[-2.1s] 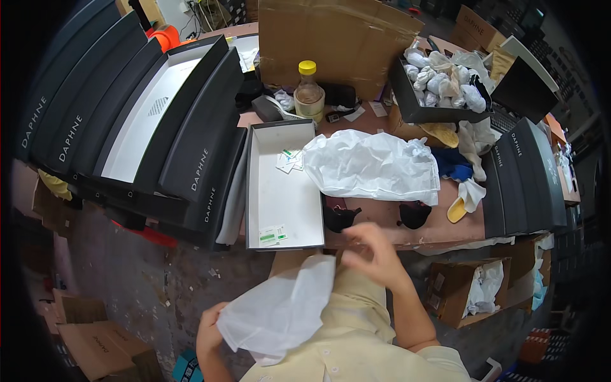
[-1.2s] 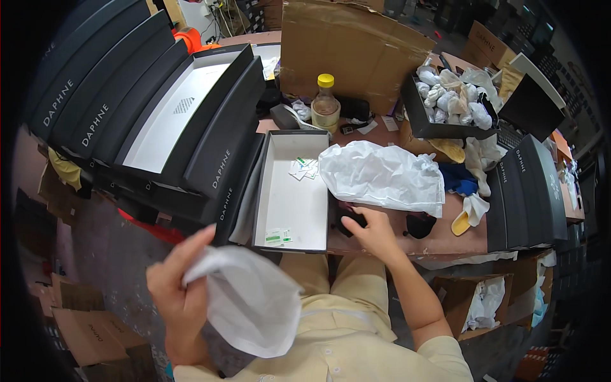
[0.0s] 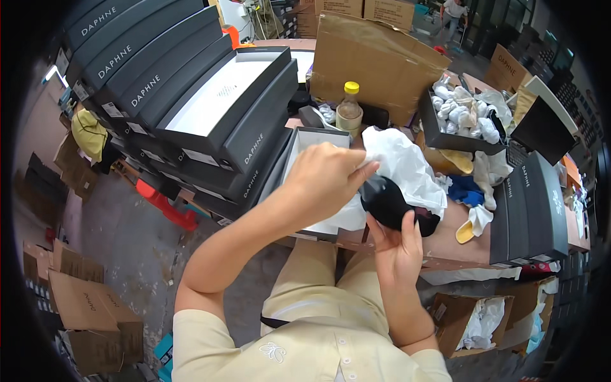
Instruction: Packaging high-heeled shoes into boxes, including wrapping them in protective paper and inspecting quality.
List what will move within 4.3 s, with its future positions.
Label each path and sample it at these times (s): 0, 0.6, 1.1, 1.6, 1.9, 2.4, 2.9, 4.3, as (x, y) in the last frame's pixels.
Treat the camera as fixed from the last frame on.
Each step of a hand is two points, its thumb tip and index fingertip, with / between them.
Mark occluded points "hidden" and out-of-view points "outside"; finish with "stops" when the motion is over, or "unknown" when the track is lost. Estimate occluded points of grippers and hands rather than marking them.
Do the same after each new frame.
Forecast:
white fabric shoe bag: (344, 214) (328, 133) (364, 137) (376, 158) (376, 225) (341, 272) (411, 209) (309, 167)
black high heel with maroon insole: (384, 199) (328, 153) hidden hidden hidden hidden hidden hidden
left hand: (376, 165)/(345, 173) (317, 77)/(329, 87) (357, 67)/(358, 79) (348, 90)/(345, 112) (405, 303)/(412, 295) (403, 344)/(406, 330) (354, 300)/(359, 295) (339, 228)/(339, 209)
right hand: (416, 211)/(397, 196) (359, 165)/(383, 154) (377, 134)/(383, 114) (455, 102)/(443, 118) (395, 181)/(361, 203) (342, 300)/(341, 276) (408, 217)/(392, 205) (338, 161)/(338, 150)

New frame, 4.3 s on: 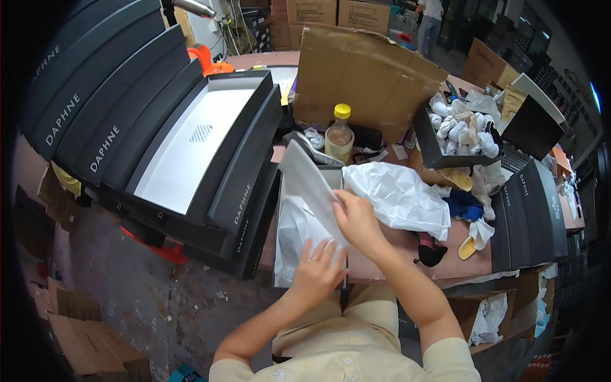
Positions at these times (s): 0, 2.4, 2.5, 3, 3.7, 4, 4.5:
white fabric shoe bag: (305, 218) (307, 237) stops
white fabric shoe bag: (399, 198) (364, 252) (363, 255) (378, 167) (398, 226) (417, 260) (432, 257)
black high heel with maroon insole: (430, 249) (430, 249) (430, 249) (425, 238) (425, 298) (437, 299) (446, 283)
left hand: (342, 272)/(341, 253) (350, 265)/(357, 246) (342, 268)/(355, 250) (385, 117)/(388, 107) (433, 221)/(426, 218) (435, 275)/(439, 271) (446, 269)/(445, 270)
right hand: (335, 203)/(334, 190) (386, 276)/(384, 265) (393, 274)/(391, 265) (426, 267)/(427, 253) (454, 328)/(435, 318) (461, 306)/(435, 293) (422, 303)/(426, 282)

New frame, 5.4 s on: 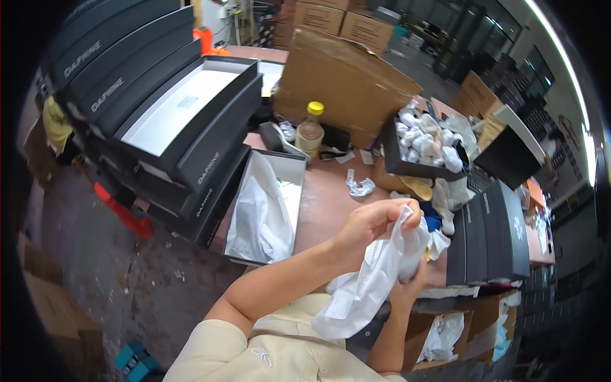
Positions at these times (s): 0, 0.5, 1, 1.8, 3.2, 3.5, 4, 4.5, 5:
white fabric shoe bag: (372, 272) (380, 286) (280, 171) (270, 210) hidden hidden hidden hidden hidden
black shoebox base with white interior: (266, 208) (266, 208) (266, 208) (266, 208) (320, 239) (312, 235) (309, 233) (512, 240) (518, 228)
black shoebox lid with white logo: (189, 105) (189, 105) (189, 105) (189, 105) (325, 229) (316, 230) (310, 228) (531, 233) (538, 218)
left hand: (411, 215)/(413, 228) (380, 269)/(394, 267) (286, 211)/(291, 181) (268, 230)/(257, 220) (274, 228)/(276, 219) (282, 234)/(281, 221) (276, 232)/(284, 225) (500, 214)/(491, 191) (517, 243)/(509, 221)
right hand: (392, 266)/(411, 251) (400, 257)/(424, 232) (280, 138)/(282, 122) (282, 197)/(287, 184) (355, 218)/(350, 219) (341, 224)/(346, 220) (331, 239)/(344, 228) (529, 287)/(540, 272) (549, 264)/(546, 258)

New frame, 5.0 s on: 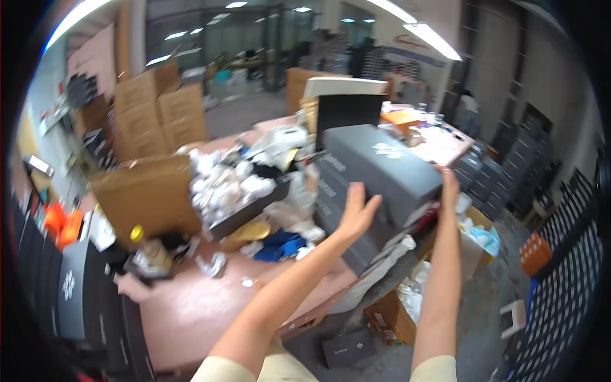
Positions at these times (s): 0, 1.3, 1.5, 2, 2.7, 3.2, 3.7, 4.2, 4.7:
black shoebox base with white interior: (380, 180) (352, 182) stops
black shoebox lid with white logo: (384, 158) (365, 164) stops
small crumpled white paper scrap: (212, 265) (199, 241) (174, 294) (219, 274) (225, 215) hidden hidden hidden hidden
black shoebox base with white interior: (103, 301) (103, 301) (103, 301) (103, 301) (103, 301) (91, 310) (157, 321) (213, 327) (216, 309)
black shoebox lid with white logo: (76, 286) (76, 286) (76, 286) (76, 286) (76, 286) (71, 295) (153, 315) (214, 315) (155, 295)
left hand: (383, 198)/(363, 184) (182, 332)/(170, 322) (180, 322)/(178, 315) (191, 332)/(197, 320) (109, 349)/(95, 349) (116, 340)/(108, 346) outside (178, 338)/(191, 344) (172, 362)/(158, 326)
right hand: (450, 170)/(443, 166) (214, 246)/(207, 233) (189, 284)/(181, 282) (229, 263)/(227, 269) (234, 221)/(224, 215) (131, 317)/(129, 302) (183, 317)/(175, 317) (257, 298)/(252, 304) (251, 315)/(251, 308)

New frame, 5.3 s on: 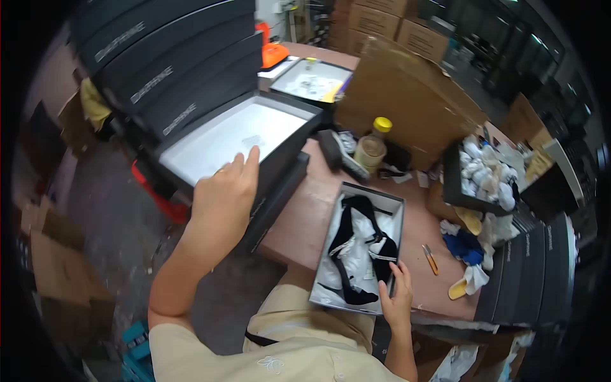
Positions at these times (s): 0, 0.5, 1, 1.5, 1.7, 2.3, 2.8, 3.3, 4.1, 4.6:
black shoebox base with white interior: (359, 248) (358, 251) (326, 210) (321, 212) stops
black shoebox lid with white logo: (239, 141) (258, 158) stops
black high heel with rhinestone strap: (377, 234) (379, 238) (383, 185) (426, 253) (421, 233) (455, 226) (459, 250) (438, 257) (425, 253) (425, 253)
black high heel with rhinestone strap: (344, 260) (344, 260) (344, 260) (311, 206) (318, 199) (402, 246) stops
white foam strip: (361, 244) (361, 244) (364, 174) (413, 214) (404, 181) (422, 157) (357, 167) (346, 176) (327, 176) (345, 164)
white wrapping sheet: (351, 277) (351, 277) (351, 277) (351, 277) (351, 277) (351, 277) (351, 277) (378, 199) (313, 177) (332, 152)
left hand: (252, 191)/(261, 149) (313, 265)/(314, 226) (298, 214)/(298, 189) (297, 219)/(290, 194) (307, 218)/(298, 188) (400, 269)/(393, 244) (344, 192)/(338, 174) (350, 212)/(354, 202) (319, 237)/(330, 210) (311, 175)/(329, 166)
right hand: (385, 283)/(394, 265) (356, 219)/(370, 203) (380, 207)/(398, 177) (455, 283)/(443, 275) (448, 266)/(437, 258) (490, 266)/(476, 252) (499, 285)/(484, 268) (438, 286)/(457, 285) (425, 290)/(441, 281) (365, 258)/(368, 250)

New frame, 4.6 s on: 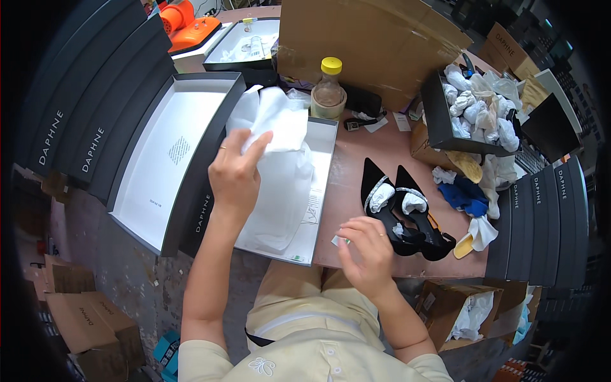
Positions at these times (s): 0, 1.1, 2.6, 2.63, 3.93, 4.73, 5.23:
black high heel with rhinestone strap: (386, 208) (386, 208) (386, 208) (386, 208) (386, 208) (374, 217) (369, 237)
white foam strip: (284, 129) (272, 105) hidden hidden hidden hidden hidden
white wrapping sheet: (258, 119) (242, 134) (294, 152) (295, 150) (300, 144) stops
translucent white shoe bag: (282, 201) (291, 171) (316, 123) (316, 123) hidden (291, 196) (291, 196)
left hand: (248, 153)/(266, 137) (229, 184)/(230, 145) (279, 200)/(289, 168) (281, 202)/(289, 168) (315, 219)/(322, 178) (360, 247)/(370, 236) (351, 272)/(354, 238)
right hand: (339, 241)/(340, 231) (312, 155)/(319, 149) (380, 294)/(381, 289) (357, 283)/(355, 277) (514, 346)/(522, 354) (418, 249)/(433, 233) (375, 245)/(378, 225)

